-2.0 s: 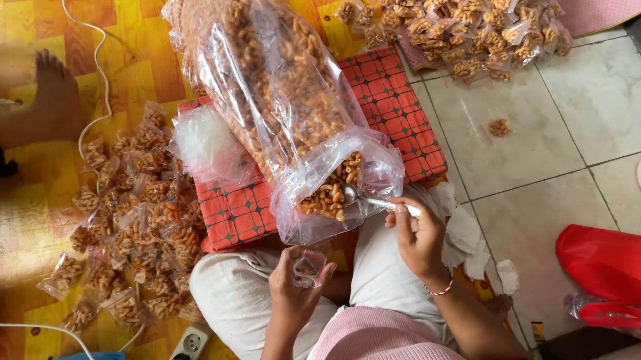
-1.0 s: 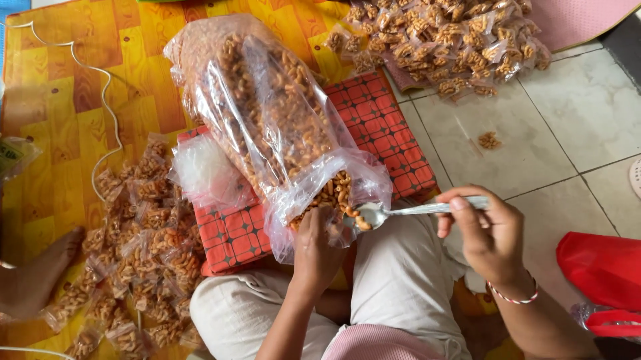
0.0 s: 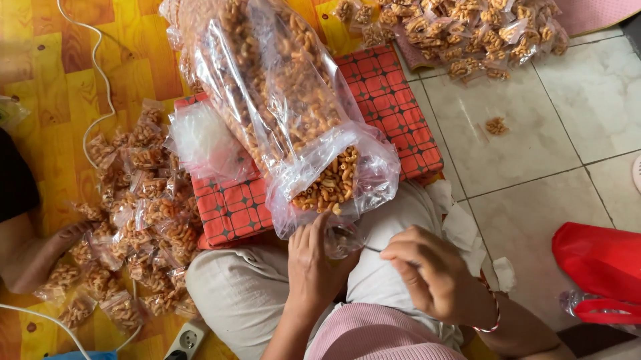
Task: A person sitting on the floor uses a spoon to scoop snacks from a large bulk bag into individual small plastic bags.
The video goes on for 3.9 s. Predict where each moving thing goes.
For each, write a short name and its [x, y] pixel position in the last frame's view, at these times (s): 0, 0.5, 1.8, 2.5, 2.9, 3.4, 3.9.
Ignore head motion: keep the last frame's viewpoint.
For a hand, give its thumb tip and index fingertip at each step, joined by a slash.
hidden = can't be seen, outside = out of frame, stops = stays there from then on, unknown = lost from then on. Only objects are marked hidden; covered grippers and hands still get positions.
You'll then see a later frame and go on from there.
metal spoon: [368, 248] [357, 267] [382, 200] [402, 204] [413, 219] [370, 205] [396, 195]
small clear plastic bag: [340, 241] [344, 251] [318, 258] [347, 200] [334, 216] [304, 259] [324, 212]
left hand: [355, 247]/[326, 211] [363, 249]/[340, 225] [336, 257]/[310, 222] [359, 208]/[341, 170] [351, 221]/[335, 195] [326, 258]/[310, 234] [345, 216]/[320, 196]
right hand: [393, 262]/[386, 255] [376, 291]/[366, 283] [411, 208]/[407, 201] [429, 216]/[426, 208] [434, 237]/[439, 225] [385, 217]/[386, 207] [433, 201]/[422, 195]

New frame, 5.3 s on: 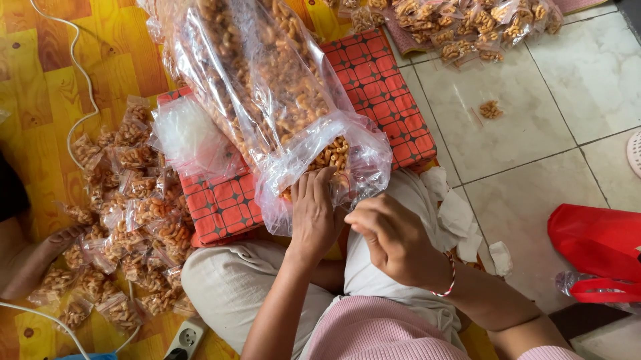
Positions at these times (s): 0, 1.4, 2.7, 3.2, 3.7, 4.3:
metal spoon: [348, 203] [359, 201] [391, 203] [353, 194] [364, 192] [385, 200]
small clear plastic bag: [339, 190] [296, 242] [317, 217] [295, 233] [298, 228] [335, 195]
left hand: [334, 207]/[333, 168] [317, 245]/[296, 218] [335, 221]/[319, 198] [317, 236]/[294, 210] [321, 232]/[295, 204] [357, 202]/[330, 168]
right hand: [355, 222]/[350, 215] [378, 208]/[375, 201] [413, 212]/[413, 200] [374, 202]/[371, 196] [393, 195]/[387, 190] [414, 208]/[400, 206]

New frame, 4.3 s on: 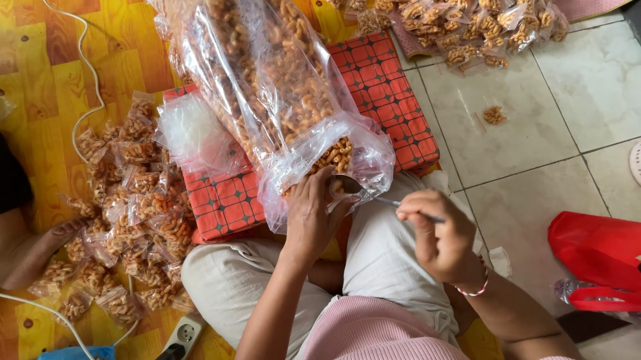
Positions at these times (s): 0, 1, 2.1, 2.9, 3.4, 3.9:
metal spoon: [386, 201] [365, 196] [386, 212] [354, 202] [373, 196] [418, 192]
small clear plastic bag: [337, 195] [310, 218] [335, 201] [283, 248] [292, 247] [333, 211]
left hand: [358, 202]/[332, 168] [347, 243]/[307, 193] [355, 206]/[329, 185] [308, 251]/[282, 218] [317, 249]/[293, 217] [349, 219]/[322, 191]
right hand: [414, 209]/[400, 207] [386, 200]/[379, 200] [423, 252]/[423, 246] [374, 205]/[377, 201] [396, 201]/[392, 195] [470, 194]/[457, 189]

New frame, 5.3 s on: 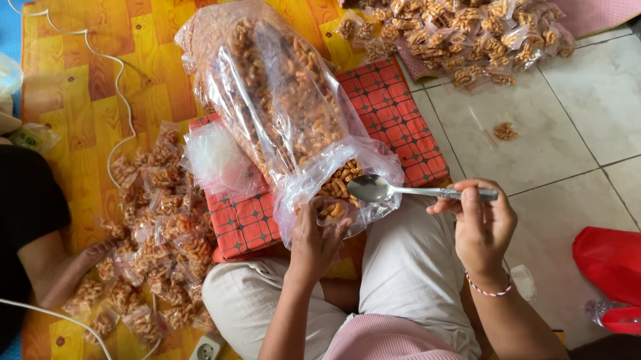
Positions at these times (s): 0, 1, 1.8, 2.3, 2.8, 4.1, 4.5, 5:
metal spoon: [419, 191] [370, 214] [364, 226] [359, 233] stops
small clear plastic bag: [334, 212] [296, 259] [347, 221] [352, 211] [358, 212] [349, 216] [342, 229] [334, 217]
left hand: [353, 220]/[331, 199] [319, 262]/[295, 237] [371, 231]/[325, 199] [354, 242]/[336, 204] [348, 201]/[346, 202] [334, 206]/[338, 210] [330, 210]/[337, 229] [312, 207]/[317, 210]
right hand: [473, 189]/[459, 187] [394, 224]/[389, 217] [363, 232]/[360, 227] [370, 203]/[369, 204] [367, 196]/[366, 177] [348, 196]/[348, 199] [330, 207]/[336, 206] [321, 200]/[327, 201]

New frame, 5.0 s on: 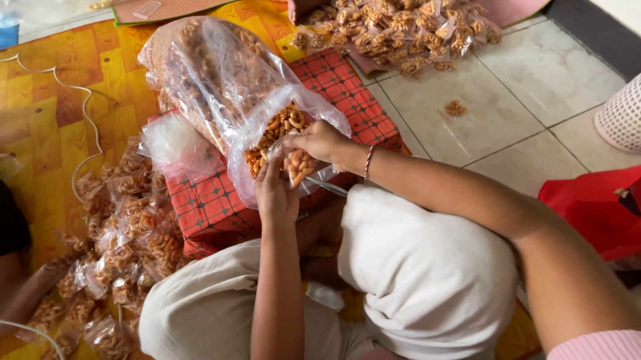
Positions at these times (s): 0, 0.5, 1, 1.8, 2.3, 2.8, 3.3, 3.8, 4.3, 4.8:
small clear plastic bag: [298, 164] [301, 163] [303, 169] [313, 176] [302, 173] [181, 227] [115, 218] hidden hidden hidden
small clear plastic bag: hidden hidden hidden hidden hidden hidden hidden [195, 164] [281, 149] [313, 167]
left hand: [275, 155]/[281, 158] [270, 153]/[280, 155] [278, 152]/[289, 153] [308, 160]/[309, 161] [290, 161]/[295, 163] [144, 224]/[145, 223] [128, 199]/[98, 200] [208, 168]/[210, 170] [292, 164]/[278, 165] [316, 169]/[311, 175]
right hand: [282, 143]/[290, 152] [299, 135]/[301, 139] [305, 146]/[309, 151] [313, 162]/[315, 159] [314, 164]/[324, 165] [341, 219]/[354, 219] [363, 185]/[368, 185] [375, 163]/[380, 169] [296, 144]/[289, 141] [312, 183]/[326, 166]

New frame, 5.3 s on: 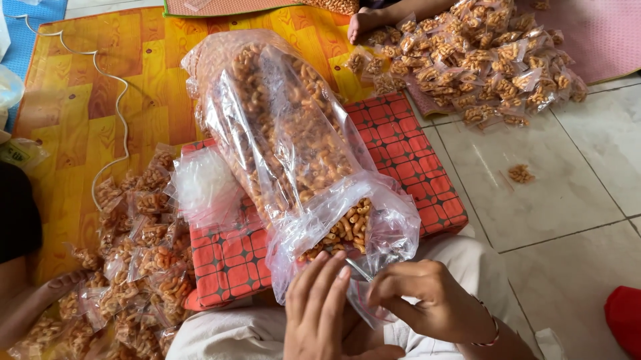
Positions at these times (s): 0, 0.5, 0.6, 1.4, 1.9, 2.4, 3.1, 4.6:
metal spoon: [357, 268] [357, 268] [357, 268] [366, 274] [372, 274] [363, 256] [390, 275] [432, 250]
small clear plastic bag: [363, 298] [392, 320] [392, 319] outside [308, 337] [371, 323] [285, 345] [348, 273]
left hand: [407, 351]/[347, 271] [403, 325]/[390, 281] [396, 321]/[389, 281] outside/[233, 342] outside/[321, 309] [373, 343]/[354, 311] outside/[300, 314] [365, 285]/[339, 255]
right hand: [379, 305]/[376, 307] [405, 321]/[390, 313] [404, 329]/[397, 328] [379, 319]/[381, 282] [393, 314]/[381, 295] [381, 292]/[373, 274] [392, 287]/[398, 274] [467, 247]/[456, 246]

